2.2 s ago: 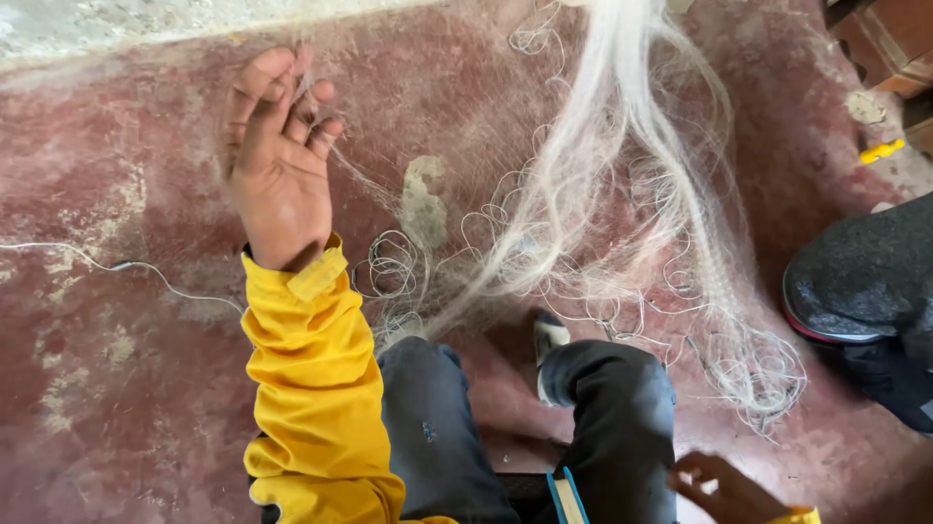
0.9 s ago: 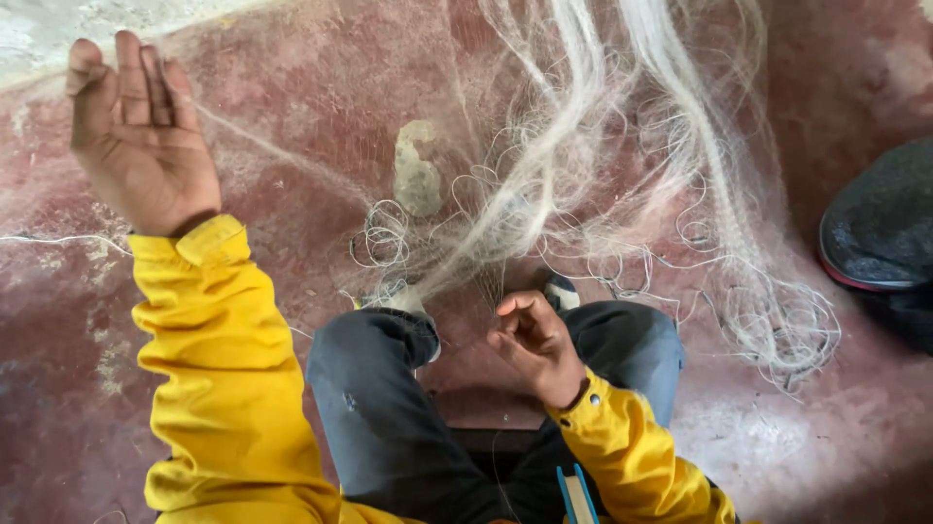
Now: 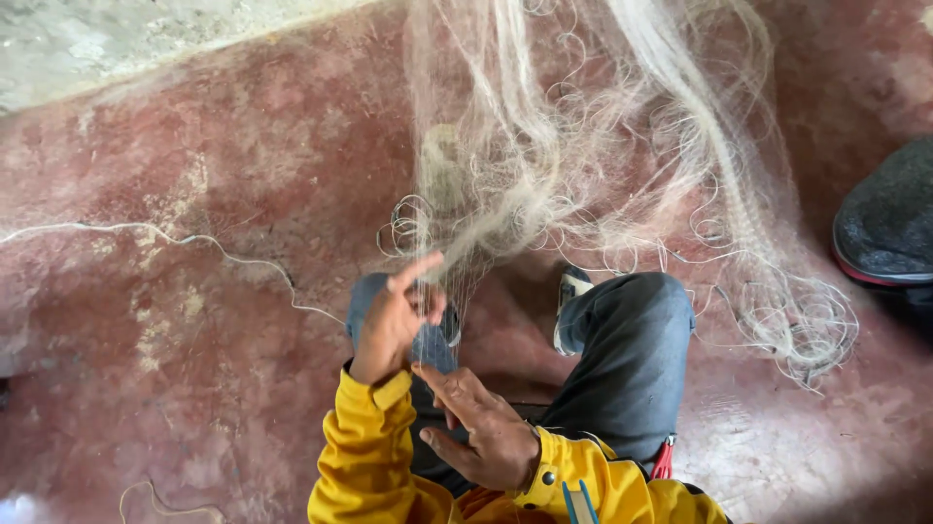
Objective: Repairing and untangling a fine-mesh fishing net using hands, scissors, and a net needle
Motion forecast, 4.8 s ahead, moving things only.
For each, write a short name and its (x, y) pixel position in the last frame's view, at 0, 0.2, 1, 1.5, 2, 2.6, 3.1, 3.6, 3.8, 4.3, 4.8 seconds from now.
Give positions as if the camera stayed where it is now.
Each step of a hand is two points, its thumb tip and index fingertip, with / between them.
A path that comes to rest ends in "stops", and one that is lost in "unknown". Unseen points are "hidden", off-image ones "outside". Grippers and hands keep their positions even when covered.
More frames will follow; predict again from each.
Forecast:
white fine-mesh fishing net: (598, 167) (586, 166) (550, 169) (556, 159) (553, 155) (574, 199) (527, 196) (550, 191) (560, 172) (589, 158) (574, 148)
left hand: (394, 281)/(438, 256) (422, 330)/(428, 317) (280, 351)/(281, 335) (283, 339)/(280, 328) (287, 336)/(288, 329) (269, 307)/(260, 302) (182, 295)/(183, 292) (75, 304)/(82, 316) (227, 330)/(234, 300) (245, 324)/(261, 321) (292, 320)/(311, 306)
right hand: (431, 435)/(420, 366) (425, 441)/(422, 365) (587, 212)/(580, 207) (773, 279)/(769, 264) (732, 278)/(734, 250) (707, 285)/(709, 260) (694, 271)/(695, 249) (645, 279)/(647, 260) (642, 292)/(642, 268) (630, 304)/(634, 276) (626, 303)/(618, 289)

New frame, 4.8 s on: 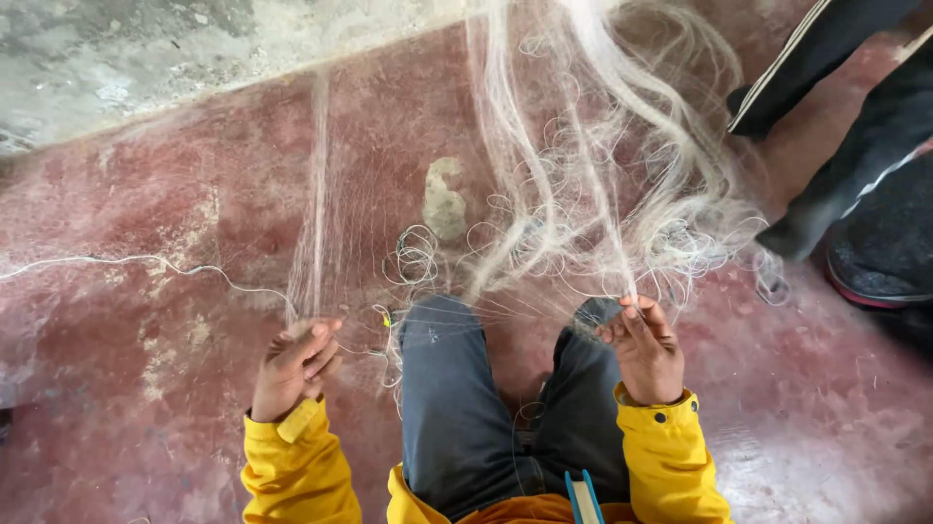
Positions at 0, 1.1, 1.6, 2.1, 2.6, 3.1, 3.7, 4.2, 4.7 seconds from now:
white fine-mesh fishing net: (576, 167) (564, 155) (569, 149) (560, 154) (554, 151) (553, 150) (581, 165) (589, 183) (584, 190)
left hand: (319, 329)/(336, 317) (314, 310)/(348, 284) (297, 324)/(311, 314) (311, 314)/(320, 295) (302, 313)/(313, 299) (295, 315)/(305, 300) (340, 298)/(363, 283) (373, 309)/(386, 302) (340, 316)/(343, 279)
right hand: (633, 311)/(624, 298) (673, 309)/(666, 299) (646, 304)/(641, 297) (648, 311)/(645, 303) (651, 312)/(643, 304) (650, 309)/(645, 300) (639, 306)/(633, 299) (635, 300)/(630, 292) (622, 299)/(618, 291)

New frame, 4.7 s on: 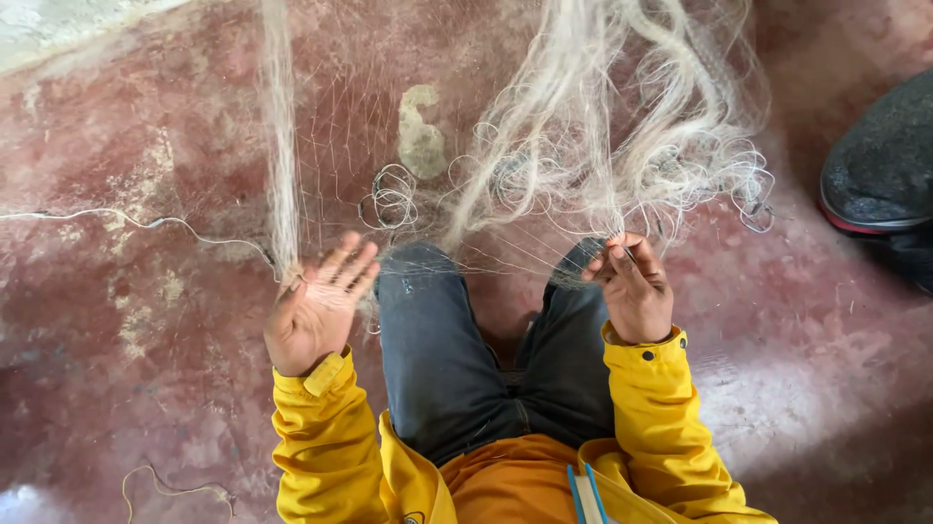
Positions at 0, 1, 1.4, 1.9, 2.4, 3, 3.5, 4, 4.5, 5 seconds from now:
white fine-mesh fishing net: (583, 124) (609, 119) (602, 122) (597, 126) (595, 116) (585, 97) (568, 93) (560, 95) (568, 104) (586, 96)
left hand: (301, 284)/(299, 241) (272, 315)/(298, 301) (269, 316)/(287, 310) (254, 292)/(293, 249) (242, 306)/(260, 308) (252, 293)/(252, 288) (240, 299)/(245, 303) (247, 305)/(244, 305) (322, 316)/(325, 317) (417, 303)/(413, 299)
right hand: (620, 250)/(617, 241) (617, 255)/(610, 245) (622, 252)/(618, 243) (626, 247)/(625, 237) (617, 254)/(614, 244) (647, 254)/(643, 244) (657, 251)/(655, 241) (654, 244)/(651, 237) (653, 242)/(652, 236) (616, 217)/(621, 195)

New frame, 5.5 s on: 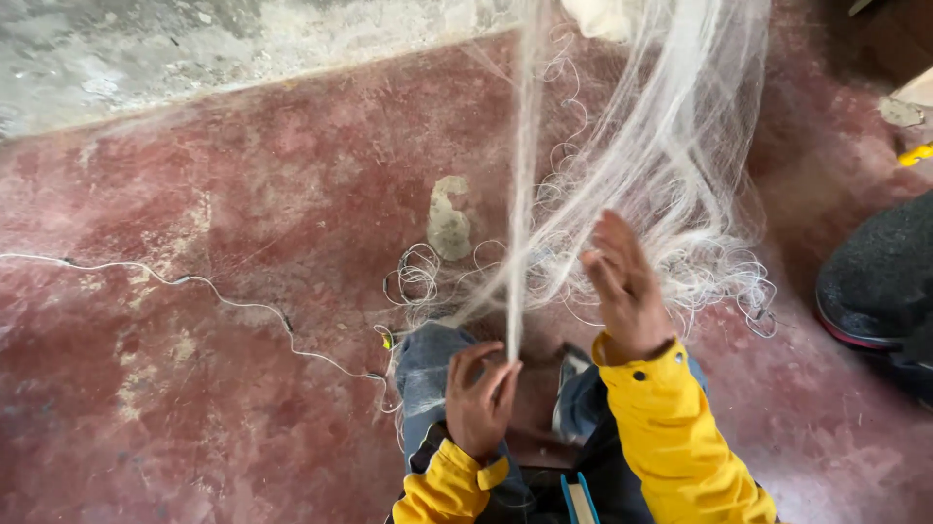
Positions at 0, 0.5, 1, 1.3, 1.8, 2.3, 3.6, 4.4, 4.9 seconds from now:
white fine-mesh fishing net: (641, 175) (655, 146) (670, 145) (667, 145) (654, 128) (652, 131) (642, 134) (612, 123) (586, 68)
left hand: (516, 366)/(513, 360) (473, 326)/(477, 312) (525, 131)/(527, 122) (564, 84)/(573, 84) (512, 104)/(522, 96) (474, 115)/(485, 114) (542, 118)/(517, 88) (539, 132)/(505, 149) (544, 113)/(520, 143)
right hand: (591, 260)/(606, 212) (558, 212)/(551, 208) (569, 235)/(557, 236) (579, 247)/(569, 245) (574, 257)/(565, 251) (572, 261)/(565, 249) (539, 271)/(528, 263) (551, 258)/(547, 247) (591, 116)/(602, 86)

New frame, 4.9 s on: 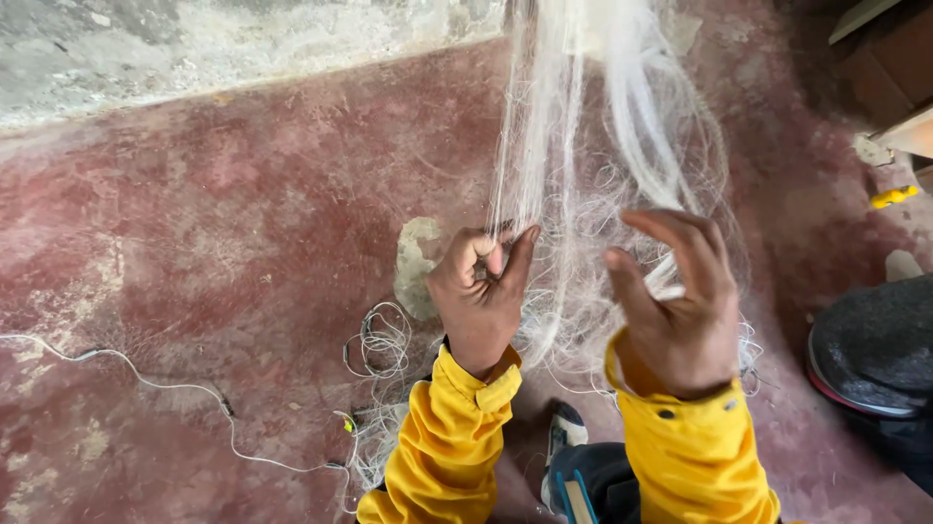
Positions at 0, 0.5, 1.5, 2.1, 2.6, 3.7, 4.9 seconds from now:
white fine-mesh fishing net: (598, 182) (588, 158) (592, 172) (594, 167) (589, 174) (577, 188) (572, 216)
left hand: (535, 232)/(501, 275) (517, 223)/(496, 257) (390, 231)/(401, 214) (551, 245)/(544, 177) (465, 229)/(482, 214) (496, 226)/(466, 224) (459, 202)/(463, 206)
right hand: (602, 251)/(621, 215) (578, 199)/(570, 196) (627, 217)/(621, 214) (606, 230)/(598, 228) (592, 239)/(586, 235) (651, 320)/(650, 278) unknown

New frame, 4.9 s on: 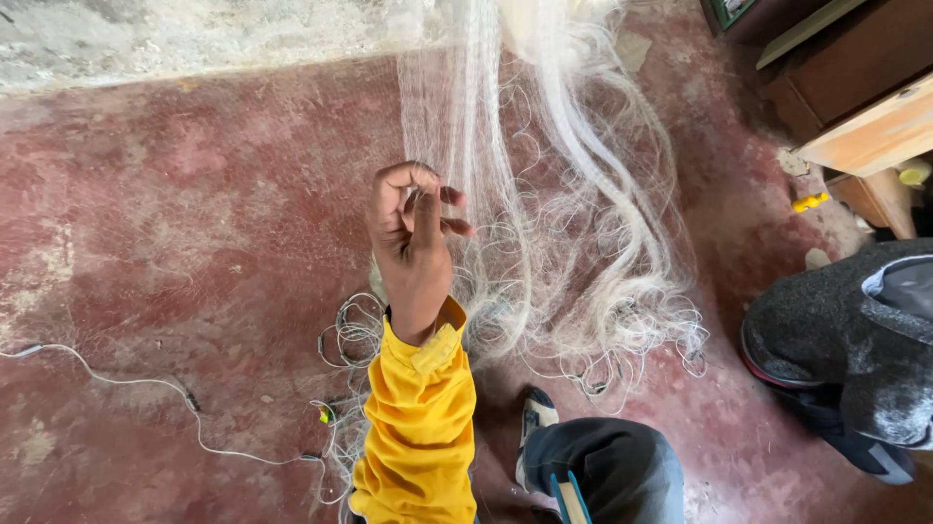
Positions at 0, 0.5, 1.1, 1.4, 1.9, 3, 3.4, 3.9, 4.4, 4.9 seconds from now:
white fine-mesh fishing net: (539, 196) (522, 198) (558, 189) (619, 155) (609, 154) (612, 163) (608, 158) (594, 160) (604, 152) (599, 161)
red-handled scissors: hidden hidden (623, 346) (579, 215) (600, 215) (610, 248) (625, 261) (598, 284) (585, 284) (564, 263)
left hand: (429, 182)/(433, 186) (435, 187)/(449, 180) (466, 209)/(465, 207) (483, 207)/(480, 210) (417, 186)/(426, 177) (471, 200)/(481, 184) (473, 191)/(444, 151) (506, 212)/(501, 200) (465, 206)/(474, 200) (472, 218)/(477, 207)

